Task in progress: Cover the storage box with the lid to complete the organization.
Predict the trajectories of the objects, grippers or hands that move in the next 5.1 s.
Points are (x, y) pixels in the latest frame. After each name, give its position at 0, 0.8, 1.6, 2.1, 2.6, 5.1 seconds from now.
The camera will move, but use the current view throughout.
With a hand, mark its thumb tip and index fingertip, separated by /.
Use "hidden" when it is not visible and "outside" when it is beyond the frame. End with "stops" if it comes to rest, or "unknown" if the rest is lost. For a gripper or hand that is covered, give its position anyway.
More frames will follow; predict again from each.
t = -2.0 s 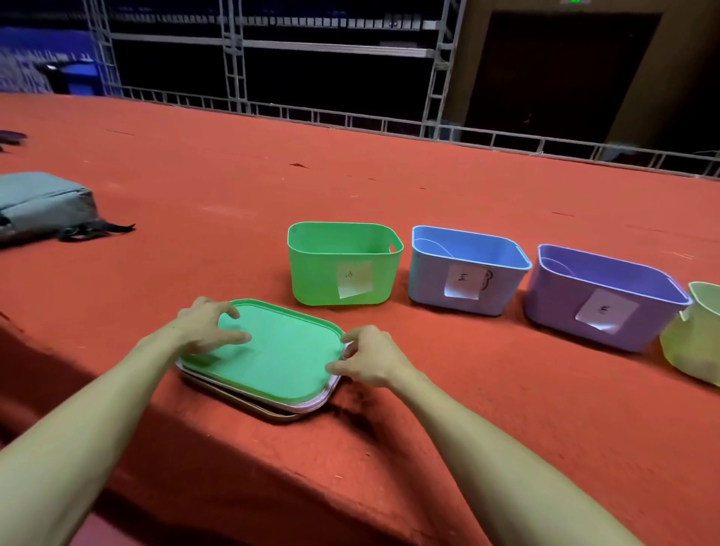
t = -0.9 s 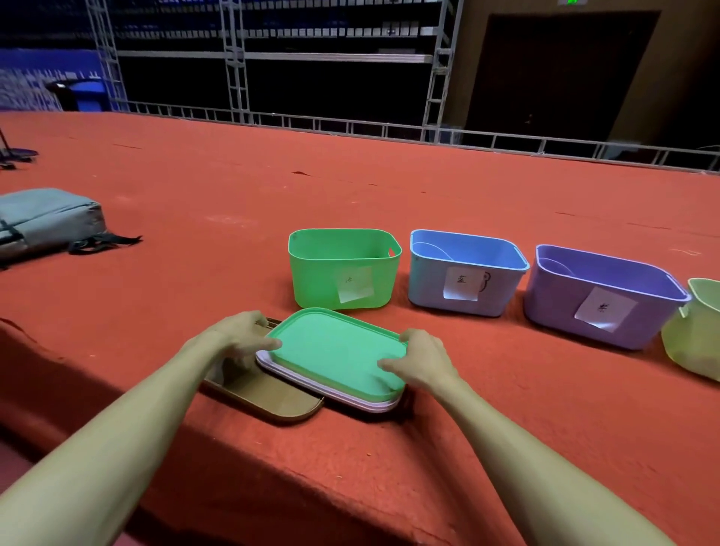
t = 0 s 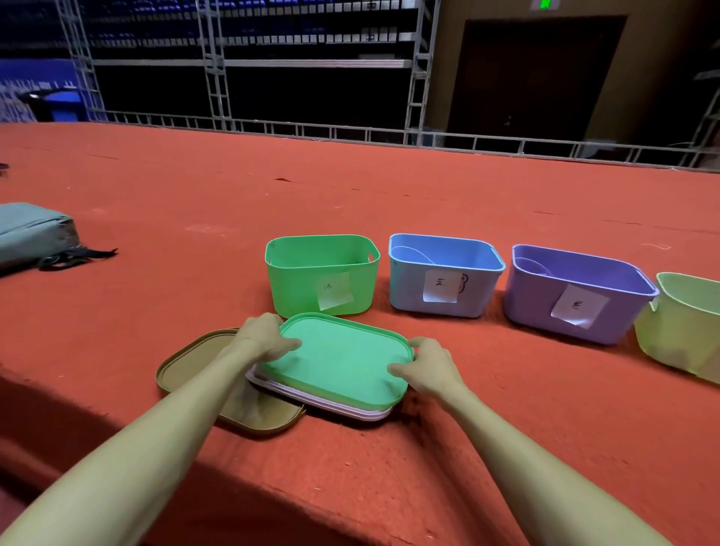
green lid: (334, 359) (416, 320) (416, 295) (346, 240) (322, 235) (327, 247)
left hand: (299, 337)/(281, 331) (371, 299)/(333, 258) (357, 329)/(339, 276) (312, 274)/(287, 246) (293, 266)/(268, 260) (276, 327)/(263, 330)
right hand: (389, 367)/(399, 352) (458, 313)/(473, 292) (458, 338)/(458, 288) (390, 269)/(395, 252) (361, 258)/(372, 246) (400, 334)/(408, 321)

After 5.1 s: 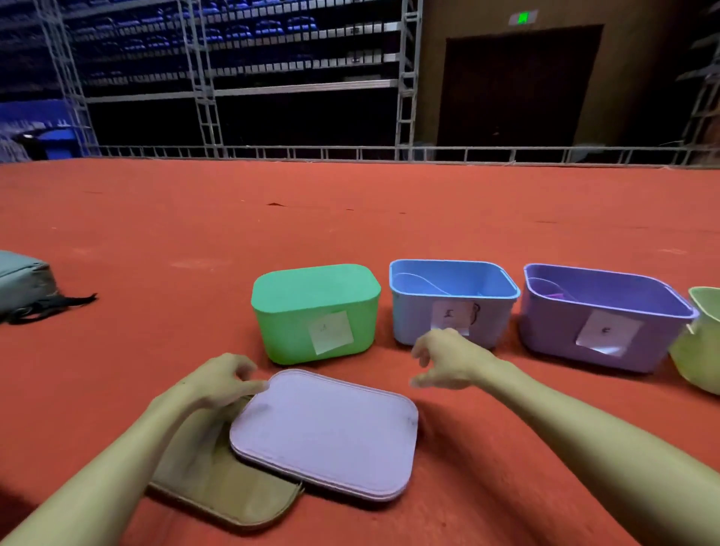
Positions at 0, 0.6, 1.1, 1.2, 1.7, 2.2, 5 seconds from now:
lavender lid: (326, 429) (336, 429) (387, 376) (400, 359) (445, 339) (469, 336) hidden
left hand: (266, 381)/(251, 387) (278, 401)/(272, 407) (317, 342)/(316, 356) (317, 315)/(330, 334) (356, 366)/(351, 339) (378, 394)/(378, 322) unknown
right hand: (409, 384)/(417, 365) (417, 451)/(445, 444) (465, 355)/(462, 360) (486, 321)/(498, 368) (562, 367)/(549, 349) (591, 416)/(559, 348) unknown

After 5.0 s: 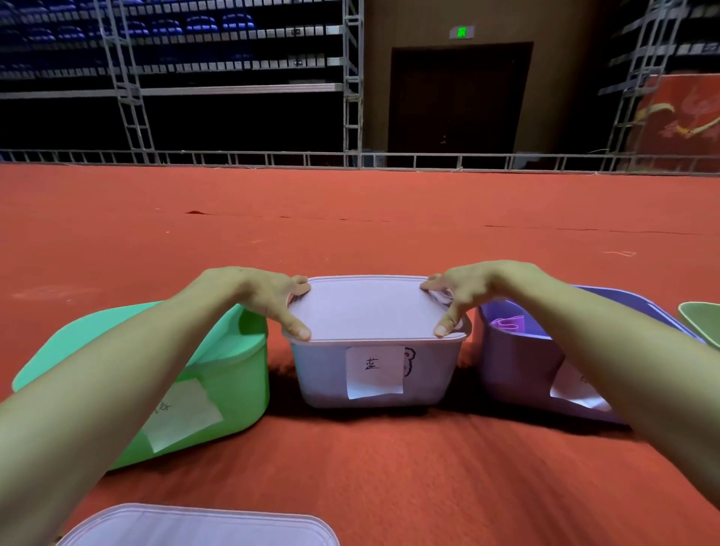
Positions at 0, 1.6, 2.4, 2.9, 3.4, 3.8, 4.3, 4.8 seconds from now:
lavender lid: (200, 529) (200, 529) (226, 535) (282, 449) (332, 453) (365, 484) (403, 451) (537, 340)

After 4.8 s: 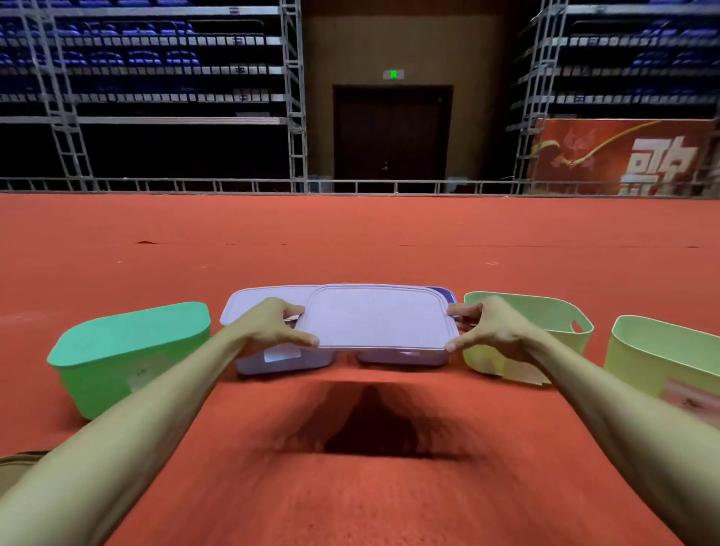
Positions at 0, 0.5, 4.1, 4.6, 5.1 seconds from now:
lavender lid: (377, 317) (401, 294) (404, 299) stops
left hand: (324, 344)/(309, 321) (361, 311)/(349, 303) (365, 317)/(360, 304) unknown
right hand: (446, 359)/(448, 323) (453, 327)/(458, 301) (437, 322)/(437, 310) unknown

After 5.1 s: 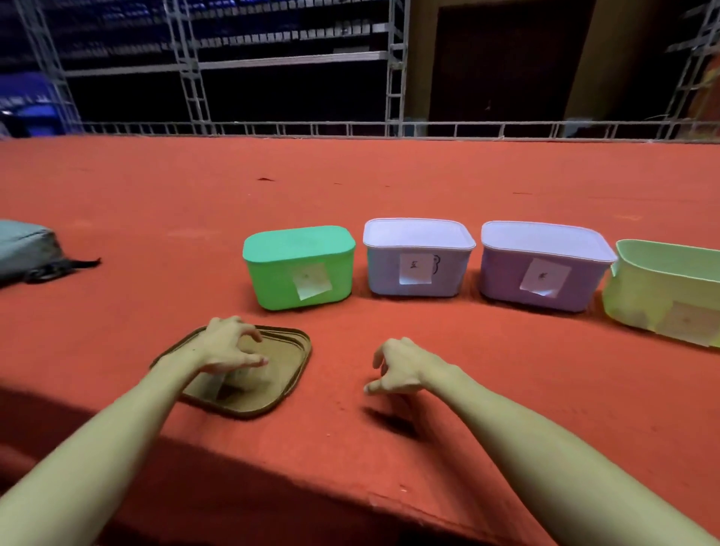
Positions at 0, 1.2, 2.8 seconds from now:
brown lid: (238, 374) (279, 370) (513, 269)
left hand: (272, 360)/(262, 342) (253, 355)/(238, 348) (443, 301)/(416, 258)
right hand: (358, 375)/(376, 366) (330, 392)/(345, 388) (570, 310)/(575, 286)

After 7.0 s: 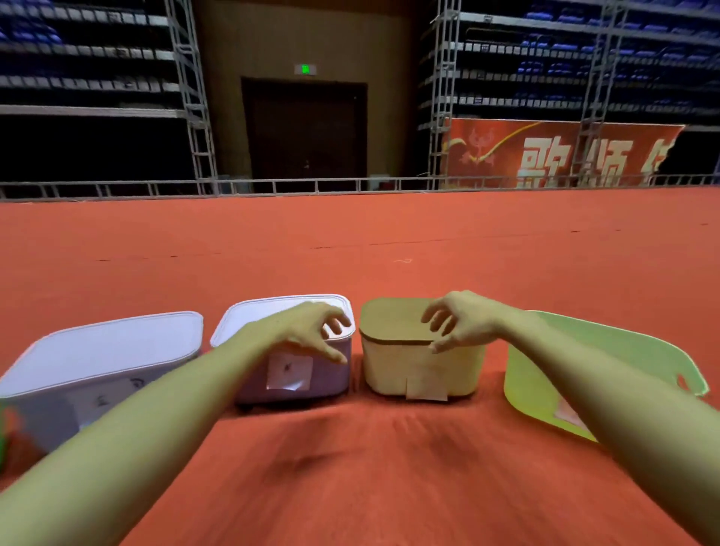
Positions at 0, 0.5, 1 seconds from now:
left hand: (341, 359)/(347, 325) outside outside
right hand: (428, 352)/(423, 324) outside/(142, 545) outside

